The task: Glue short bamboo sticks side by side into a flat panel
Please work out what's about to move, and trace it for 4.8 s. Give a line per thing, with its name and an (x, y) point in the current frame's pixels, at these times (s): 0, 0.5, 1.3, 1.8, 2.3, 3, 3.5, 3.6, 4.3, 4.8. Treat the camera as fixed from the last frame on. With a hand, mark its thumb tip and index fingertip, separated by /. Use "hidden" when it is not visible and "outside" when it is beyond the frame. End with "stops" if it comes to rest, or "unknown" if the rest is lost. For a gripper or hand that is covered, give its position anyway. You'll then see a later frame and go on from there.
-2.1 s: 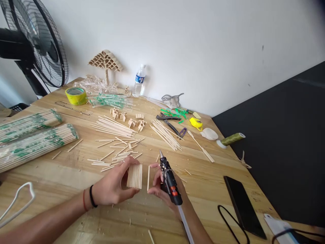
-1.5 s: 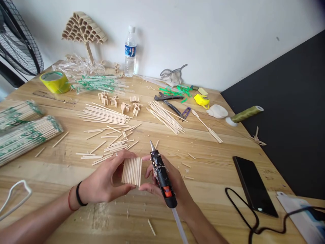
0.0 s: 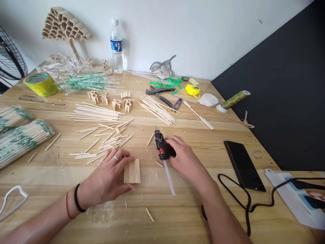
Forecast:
flat panel of bamboo sticks: (132, 172) (132, 173) (138, 168) (139, 168) (140, 170) (139, 168) stops
left hand: (134, 183)/(136, 161) (132, 181)/(138, 162) (133, 174)/(138, 157) (133, 174)/(138, 158) (133, 178)/(142, 169) (135, 185)/(146, 181) (136, 183)/(145, 181) (137, 183)/(146, 181) (135, 182)/(145, 180) (138, 183)/(146, 180)
right hand: (168, 151)/(160, 145) (146, 172)/(144, 156) (140, 180)/(142, 159) (145, 181)/(146, 161) (145, 181)/(146, 163) (144, 178)/(144, 164) (145, 177)/(144, 165) (145, 177)/(144, 164) (145, 178)/(145, 160) (147, 176)/(145, 162)

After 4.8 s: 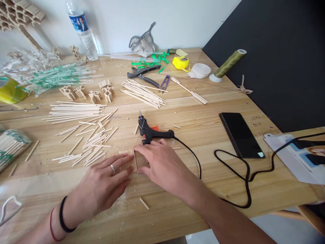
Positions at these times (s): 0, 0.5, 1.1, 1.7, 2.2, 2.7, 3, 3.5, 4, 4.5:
flat panel of bamboo sticks: (127, 161) (128, 161) (128, 162) (128, 163) (129, 162) (127, 161) (123, 163) (120, 165) (120, 167) (120, 169)
left hand: (127, 178)/(136, 172) (123, 173)/(131, 168) (125, 170)/(128, 157) (124, 171)/(128, 153) (123, 171)/(125, 151) (122, 171)/(121, 146) (122, 172)/(119, 147) (123, 186)/(114, 148) (122, 186)/(115, 150) (121, 185)/(115, 154)
right hand: (138, 168)/(134, 154) (133, 170)/(131, 152) (133, 171)/(130, 152) (133, 174)/(129, 149) (135, 176)/(131, 152) (136, 170)/(132, 151) (133, 176)/(127, 150) (124, 185)/(118, 149) (122, 190)/(116, 146) (120, 190)/(115, 153)

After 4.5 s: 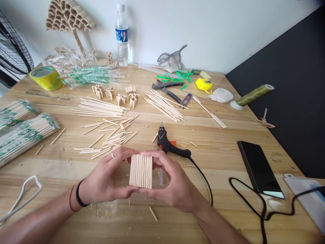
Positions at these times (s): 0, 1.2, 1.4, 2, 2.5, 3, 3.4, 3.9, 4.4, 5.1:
flat panel of bamboo sticks: (141, 171) (140, 168) (139, 164) (137, 163) (138, 170) (138, 169) (136, 166) (137, 166) (136, 169) (136, 169)
left hand: (138, 187)/(140, 155) (137, 184)/(138, 152) (137, 179)/(137, 149) (132, 166)/(133, 159) (132, 169)/(137, 172) (134, 169)/(142, 170) (132, 166)/(137, 170) (132, 164)/(132, 172) (131, 164)/(130, 173) (131, 164)/(129, 174)
right hand: (139, 192)/(139, 155) (139, 191)/(140, 150) (140, 191)/(142, 143) (142, 180)/(137, 150) (145, 172)/(145, 175) (146, 170)/(145, 176) (151, 162)/(147, 165) (151, 160)/(153, 168) (162, 161)/(164, 166) (161, 153)/(162, 159)

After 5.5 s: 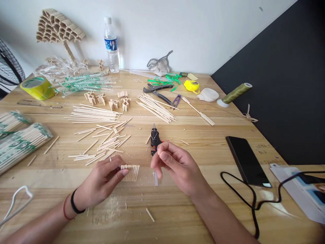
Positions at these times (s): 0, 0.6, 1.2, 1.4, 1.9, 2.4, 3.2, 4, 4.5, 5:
flat panel of bamboo sticks: (131, 172) (129, 171) (129, 171) (129, 172) (129, 171) (127, 172) (131, 176) (132, 177) (131, 177) (129, 181)
left hand: (125, 169)/(123, 178) (125, 166)/(124, 173) (126, 166)/(124, 174) (127, 166)/(123, 174) (126, 167)/(123, 174) (125, 165)/(127, 162) (129, 185)/(132, 162) (133, 194)/(136, 163) (135, 195)/(136, 161) (132, 203)/(135, 170)
right hand: (159, 151)/(159, 157) (150, 158)/(147, 161) (150, 161)/(150, 166) (150, 158)/(147, 163) (147, 159)/(151, 163) (152, 156)/(146, 156) (131, 204)/(132, 160) (131, 199)/(132, 162) (129, 201)/(131, 161) (144, 165)/(146, 169)

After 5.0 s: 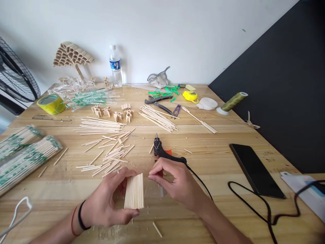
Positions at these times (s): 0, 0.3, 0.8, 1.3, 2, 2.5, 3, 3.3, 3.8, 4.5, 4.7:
flat panel of bamboo sticks: (135, 192) (134, 192) (130, 182) (127, 177) (127, 176) (129, 178) (129, 179) (129, 179) (128, 175) stops
black hot glue gun: (160, 150) (160, 150) (163, 155) (175, 150) (171, 157) (175, 152) (178, 152) (177, 153) (168, 163) (165, 182) (165, 181)
short bamboo stick: (151, 148) (151, 148) (151, 148) (161, 149) (158, 154) (165, 145) (168, 146) (162, 153) (139, 164) stops
left hand: (139, 215)/(140, 180) (136, 215)/(141, 182) (135, 196)/(138, 168) (128, 194)/(133, 166) (128, 194)/(134, 165) (130, 195)/(135, 167) (130, 195)/(135, 168) (130, 196)/(134, 168) (130, 191)/(134, 165) (131, 189)/(135, 162) (132, 189)/(135, 162)
right hand: (149, 175)/(151, 179) (162, 157)/(161, 165) (170, 163)/(161, 151) (167, 158)/(166, 157) (160, 164)/(161, 169) (165, 155)/(167, 160) (167, 153)/(168, 158) (164, 156)/(170, 162) (157, 168)/(158, 177) (158, 197)/(154, 182) (158, 196)/(154, 177)

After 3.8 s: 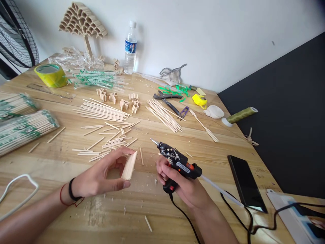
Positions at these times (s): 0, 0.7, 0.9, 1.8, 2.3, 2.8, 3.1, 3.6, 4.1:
black hot glue gun: (178, 163) (169, 180) (168, 179) (168, 179) (168, 181) (169, 179) (169, 178) (170, 175) (170, 174)
right hand: (164, 165)/(162, 173) (158, 193)/(155, 177) (157, 192)/(154, 172) (155, 191)/(157, 192) (155, 192)/(158, 197) (154, 186)/(159, 192) (155, 186)/(161, 191) (155, 183)/(163, 190) (156, 180)/(163, 190)

